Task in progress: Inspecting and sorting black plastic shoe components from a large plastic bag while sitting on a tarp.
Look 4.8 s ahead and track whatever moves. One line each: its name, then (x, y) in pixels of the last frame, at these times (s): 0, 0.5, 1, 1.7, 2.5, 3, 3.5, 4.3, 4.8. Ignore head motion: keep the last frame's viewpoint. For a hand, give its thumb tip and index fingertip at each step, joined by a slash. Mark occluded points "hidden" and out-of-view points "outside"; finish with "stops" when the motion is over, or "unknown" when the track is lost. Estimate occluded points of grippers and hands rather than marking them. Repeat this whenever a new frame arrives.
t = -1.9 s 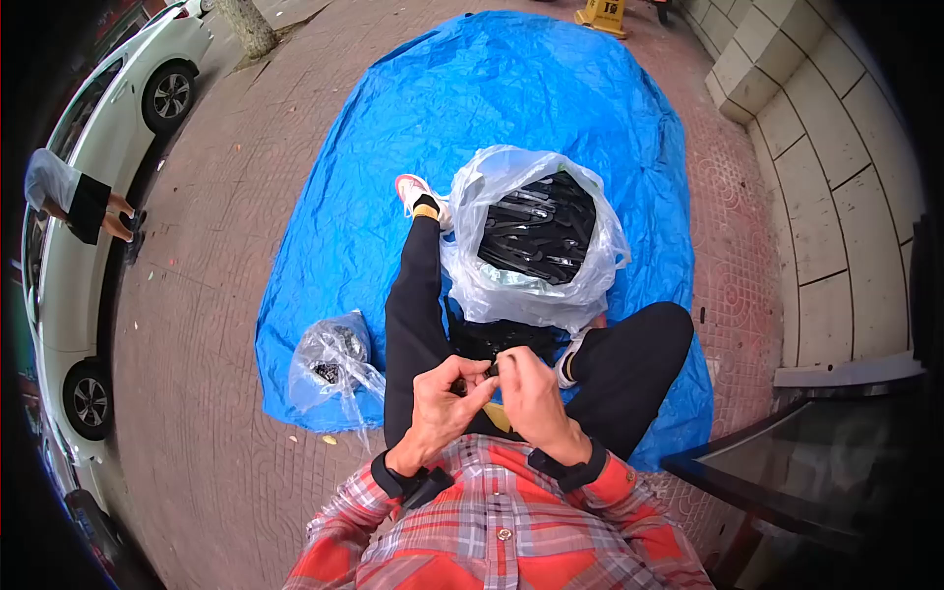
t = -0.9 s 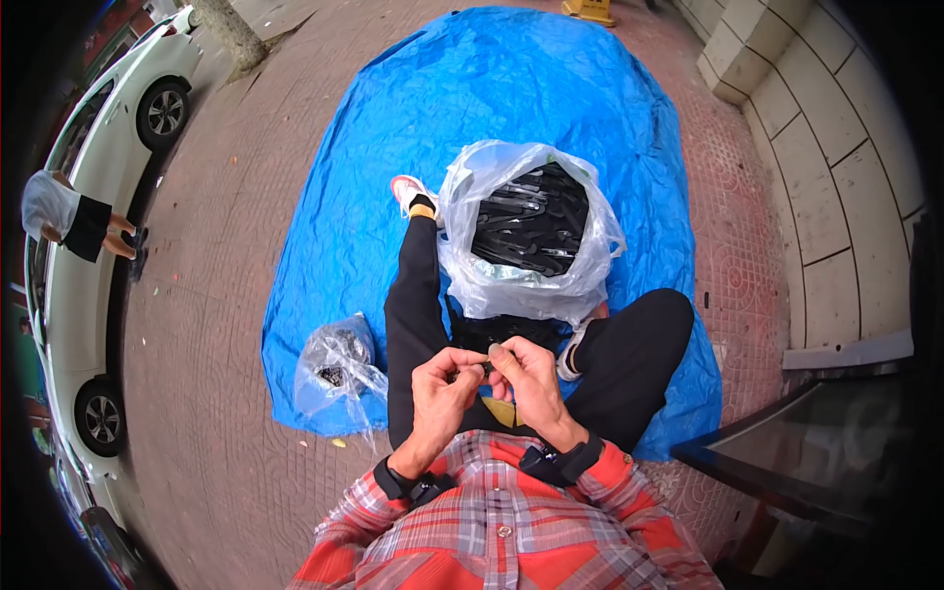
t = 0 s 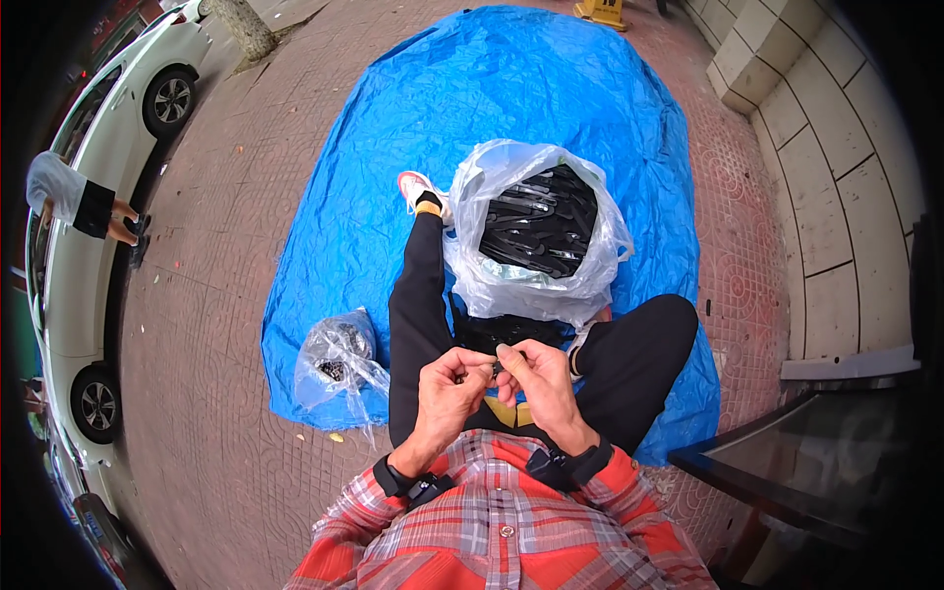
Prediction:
black plastic strap: (497, 367) (480, 366) (476, 373) (489, 383) (487, 376) (506, 380) (497, 370) (485, 356) hidden
handful of small metal rings: (459, 379) (458, 375) (450, 396) (451, 388) (456, 387) (465, 386) hidden hidden hidden
left hand: (488, 366)/(490, 362) (484, 365)/(486, 356) (459, 371)/(481, 359) (478, 385)/(484, 373) (494, 391)/(496, 371) (503, 390)/(500, 375) (510, 388)/(519, 377) (495, 367)/(499, 357) (487, 359)/(492, 353)
right hand: (506, 349)/(501, 364) (482, 381)/(487, 364) (501, 389)/(489, 369) (492, 395)/(498, 366) (502, 384)/(500, 357) (510, 366)/(506, 369) (521, 371)/(515, 371) (509, 358)/(515, 372) (528, 342)/(527, 327)

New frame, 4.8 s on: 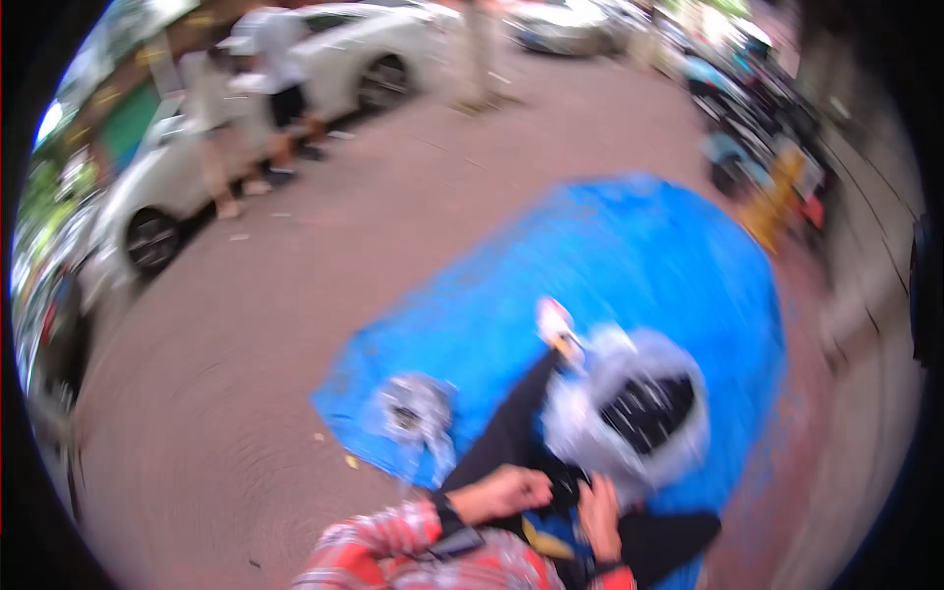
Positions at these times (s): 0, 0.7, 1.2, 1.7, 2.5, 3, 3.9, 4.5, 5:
left hand: (546, 486)/(551, 484) (549, 484)/(564, 486) (549, 469)/(563, 472) (559, 482)/(569, 475) (578, 482)/(585, 480) (567, 481)/(578, 470) (556, 498)/(566, 488) (552, 508)/(561, 494) (565, 504)/(567, 491)
right hand: (581, 489)/(586, 478) (622, 410)/(622, 407) (647, 423)/(646, 415) (678, 463)/(659, 463) (582, 480)/(589, 463) (591, 503)/(587, 495) (578, 519)/(566, 513) (570, 513)/(566, 517) (561, 506)/(578, 498)

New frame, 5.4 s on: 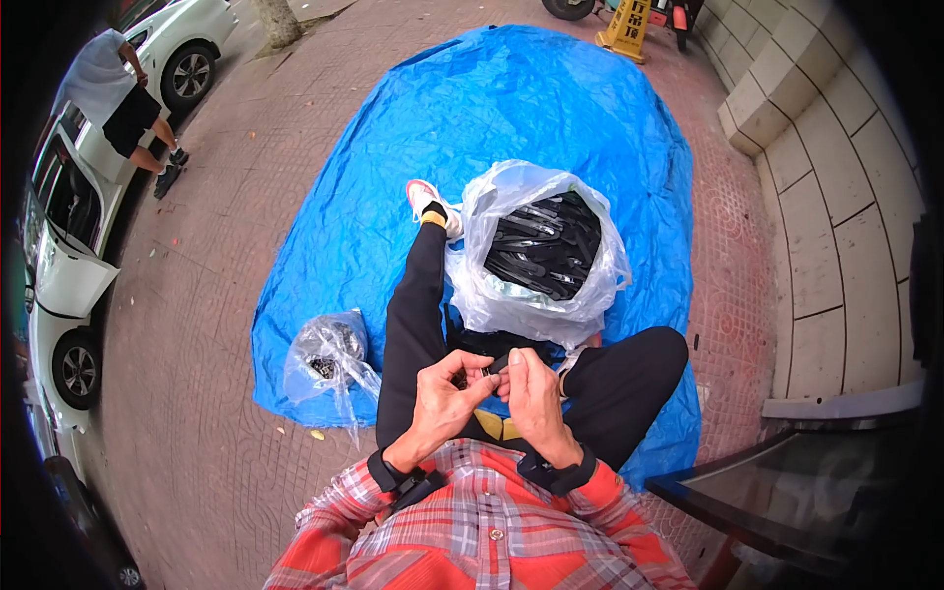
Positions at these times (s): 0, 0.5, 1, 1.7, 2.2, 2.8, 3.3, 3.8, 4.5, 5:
left hand: (495, 380)/(492, 363) (490, 378)/(485, 364) (491, 377)/(492, 366) (491, 377)/(495, 370) (484, 376)/(488, 375) (489, 378)/(495, 373) (492, 385)/(493, 377) (490, 368)/(494, 373) (500, 367)/(511, 355) (507, 362)/(518, 354)
right hand: (505, 365)/(508, 370) (492, 371)/(501, 370) (511, 357)/(502, 370) (510, 360)/(503, 369) (504, 366)/(499, 377) (511, 362)/(502, 374) (515, 364)/(506, 377) (513, 377)/(515, 385) (510, 385)/(508, 372) (524, 364)/(530, 358)

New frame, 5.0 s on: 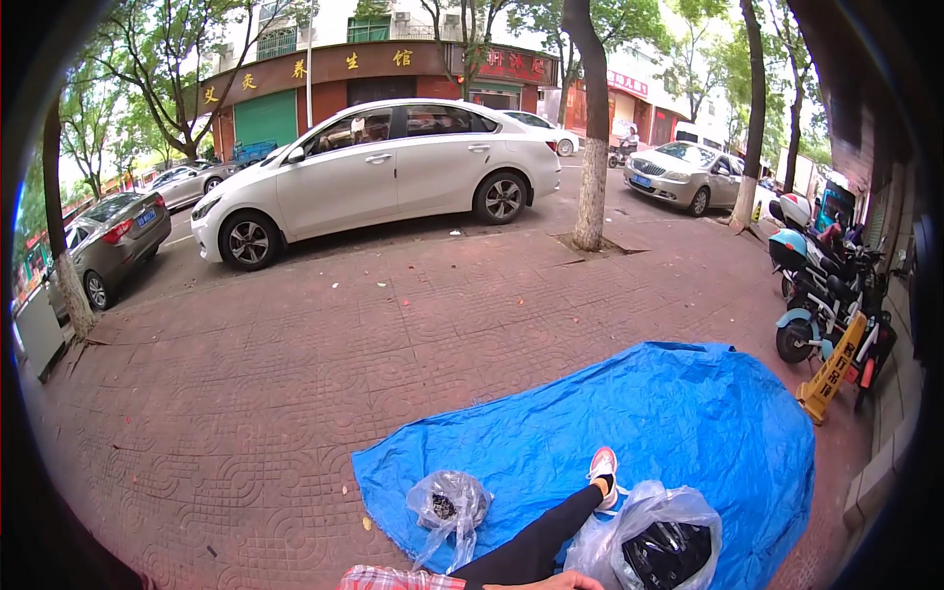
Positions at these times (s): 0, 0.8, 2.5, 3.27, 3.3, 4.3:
left hand: outside outside outside outside (540, 584)/outside outside
right hand: outside outside outside outside outside (648, 541)/(664, 528)

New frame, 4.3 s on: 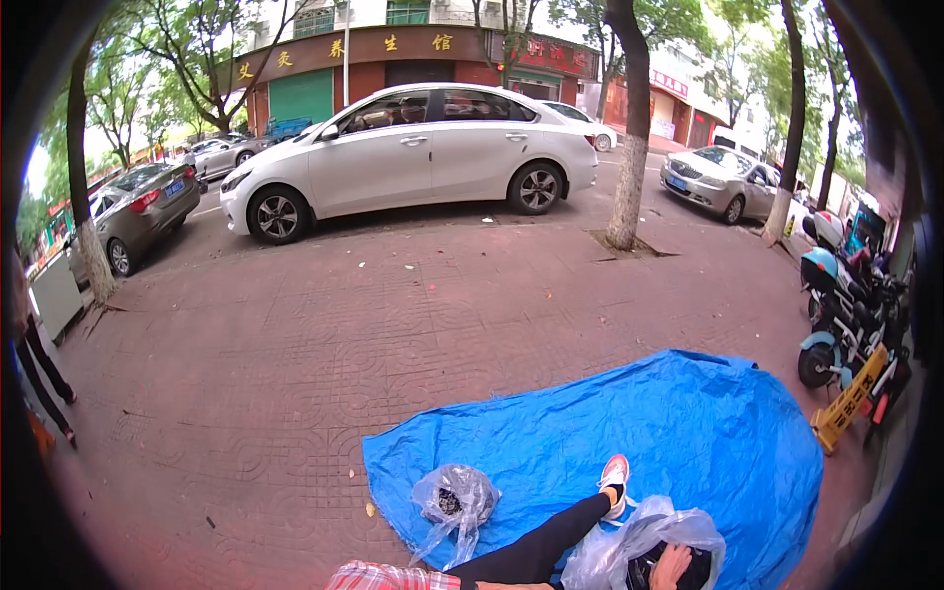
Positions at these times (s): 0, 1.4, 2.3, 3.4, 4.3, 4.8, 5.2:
right hand: (652, 558)/(671, 547) outside outside outside outside outside outside

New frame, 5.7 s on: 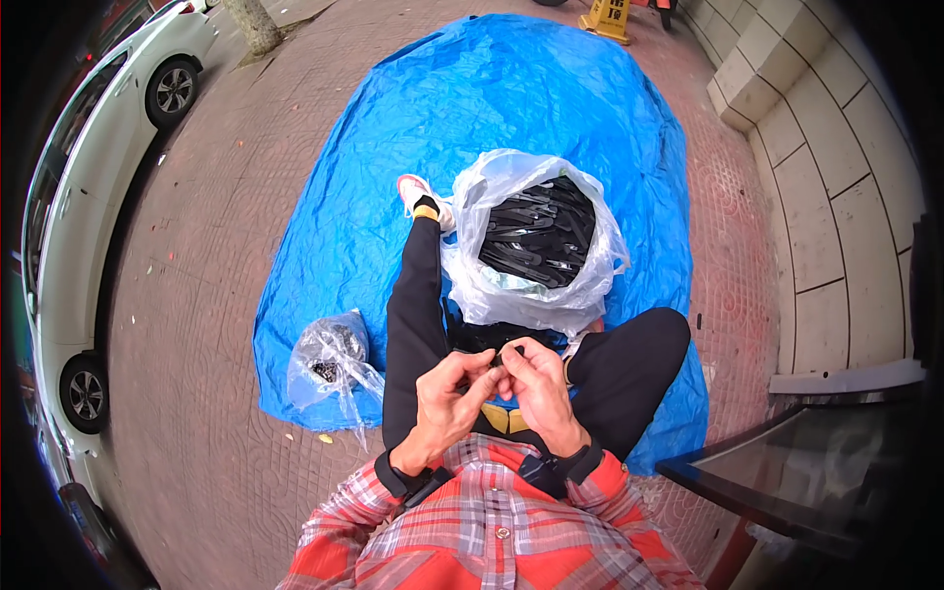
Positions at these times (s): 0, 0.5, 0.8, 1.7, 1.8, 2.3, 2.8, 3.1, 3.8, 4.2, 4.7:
black plastic strap: (500, 358) (494, 361) (492, 364) (486, 369) (480, 375) (502, 382) (490, 377) (502, 386) (497, 395) (496, 402) (486, 389)
left hand: (497, 374)/(494, 358) (480, 366)/(490, 354) (479, 368)/(489, 358) (487, 369)/(493, 358) (483, 368)/(493, 350) (487, 385)/(496, 368) (491, 391)/(492, 374) (501, 397)/(497, 382) (503, 409)/(504, 390) (503, 414)/(504, 393) (498, 399)/(498, 383)
right hand: (507, 350)/(501, 358) (503, 355)/(494, 358) (505, 355)/(497, 360) (489, 381)/(495, 371) (488, 395)/(493, 381) (498, 387)/(504, 379) (499, 377)/(484, 372) (511, 376)/(505, 376) (510, 389)/(497, 385) (506, 392)/(493, 390) (496, 383)/(512, 396)

